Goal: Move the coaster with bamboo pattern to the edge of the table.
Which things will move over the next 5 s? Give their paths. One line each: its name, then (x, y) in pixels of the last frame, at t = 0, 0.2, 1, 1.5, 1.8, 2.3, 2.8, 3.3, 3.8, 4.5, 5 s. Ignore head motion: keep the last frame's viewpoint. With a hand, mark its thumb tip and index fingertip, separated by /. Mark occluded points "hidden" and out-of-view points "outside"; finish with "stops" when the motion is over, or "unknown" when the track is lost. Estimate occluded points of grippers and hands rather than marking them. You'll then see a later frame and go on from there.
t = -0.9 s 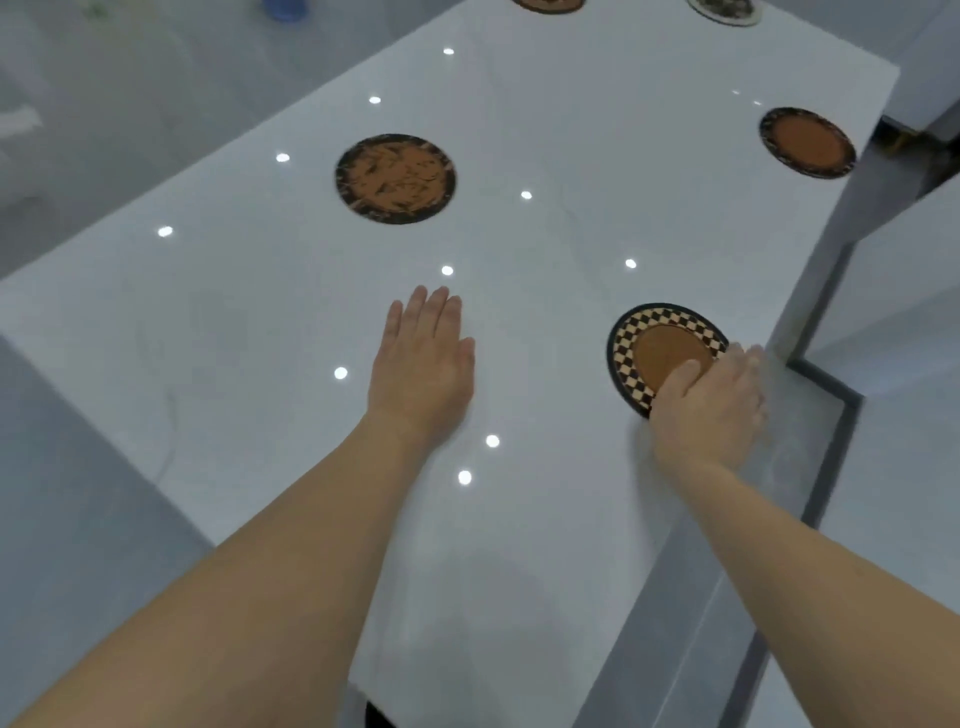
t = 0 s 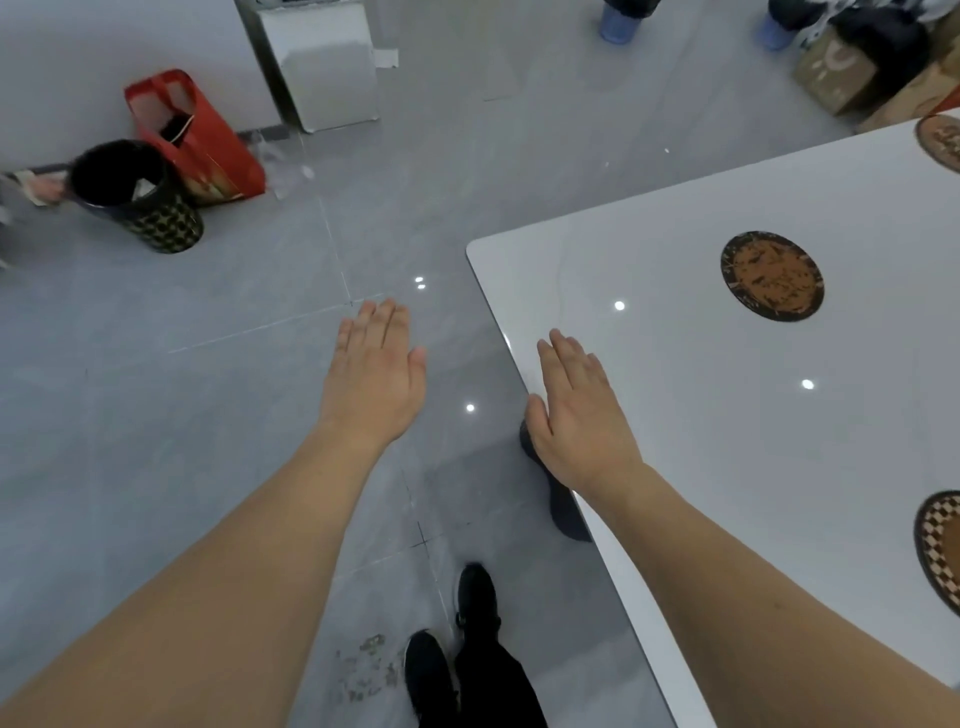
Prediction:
orange and black bamboo-pattern coaster: (773, 276) (773, 276) (773, 276) (773, 276) (773, 276) (773, 276) (773, 276) (767, 275) (759, 266) (745, 258) (733, 242)
left hand: (413, 345)/(397, 303) (387, 298)/(371, 262) (408, 99)/(410, 80) (536, 37)/(558, 21) (579, 24)/(606, 14) (702, 35)/(738, 37) (773, 110)/(804, 120) (792, 247)/(817, 262) (798, 246)/(813, 262) (800, 243)/(800, 249) (788, 220)/(791, 238)
right hand: (542, 392)/(548, 339) (505, 336)/(512, 289) (485, 151)/(509, 130) (562, 116)/(604, 116) (586, 103)/(627, 113) (657, 126)/(694, 153) (716, 194)/(732, 232) (746, 286)/(756, 319) (750, 284)/(745, 301) (740, 279)/(734, 283) (723, 254)/(728, 274)

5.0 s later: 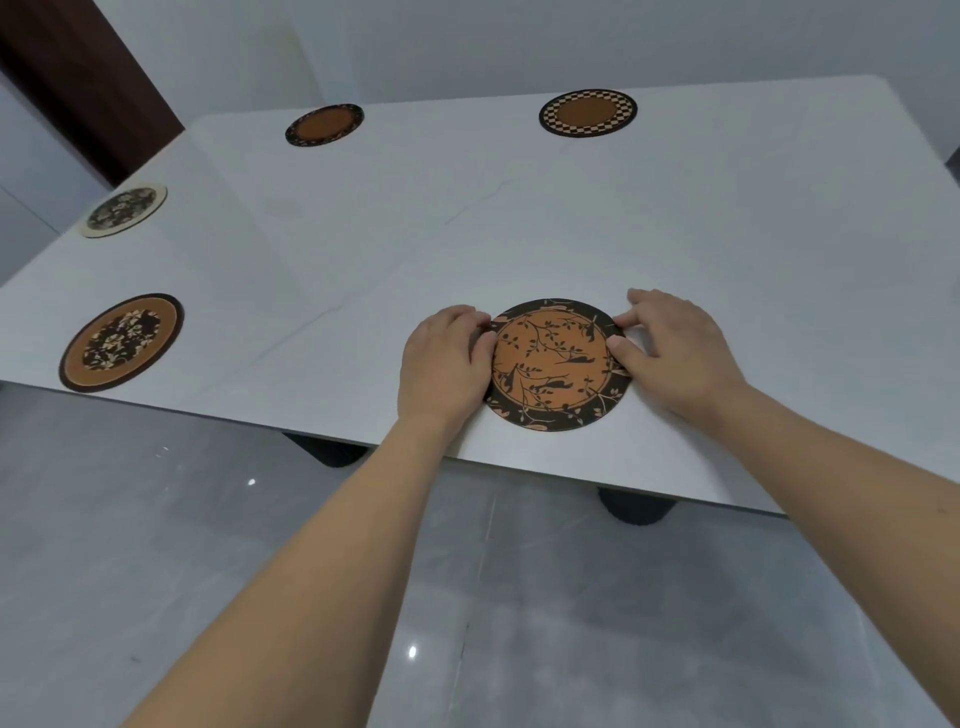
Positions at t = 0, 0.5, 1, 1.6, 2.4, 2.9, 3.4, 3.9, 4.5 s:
orange and black bamboo-pattern coaster: (554, 363) (550, 366) (548, 389) (550, 396) stops
left hand: (486, 330)/(487, 322) (482, 333)/(489, 321) (497, 340)/(485, 349) (497, 342)/(482, 353) (497, 344)/(484, 352) (499, 344)/(485, 353) (502, 340)/(487, 348) (501, 341)/(486, 348) (501, 338)/(488, 333)
right hand: (612, 336)/(612, 322) (613, 338)/(618, 315) (608, 358)/(614, 345) (609, 365)/(617, 352) (614, 368)/(619, 358) (614, 366)/(619, 355) (615, 359)/(614, 332) (616, 358)/(611, 329) (616, 358)/(616, 319)

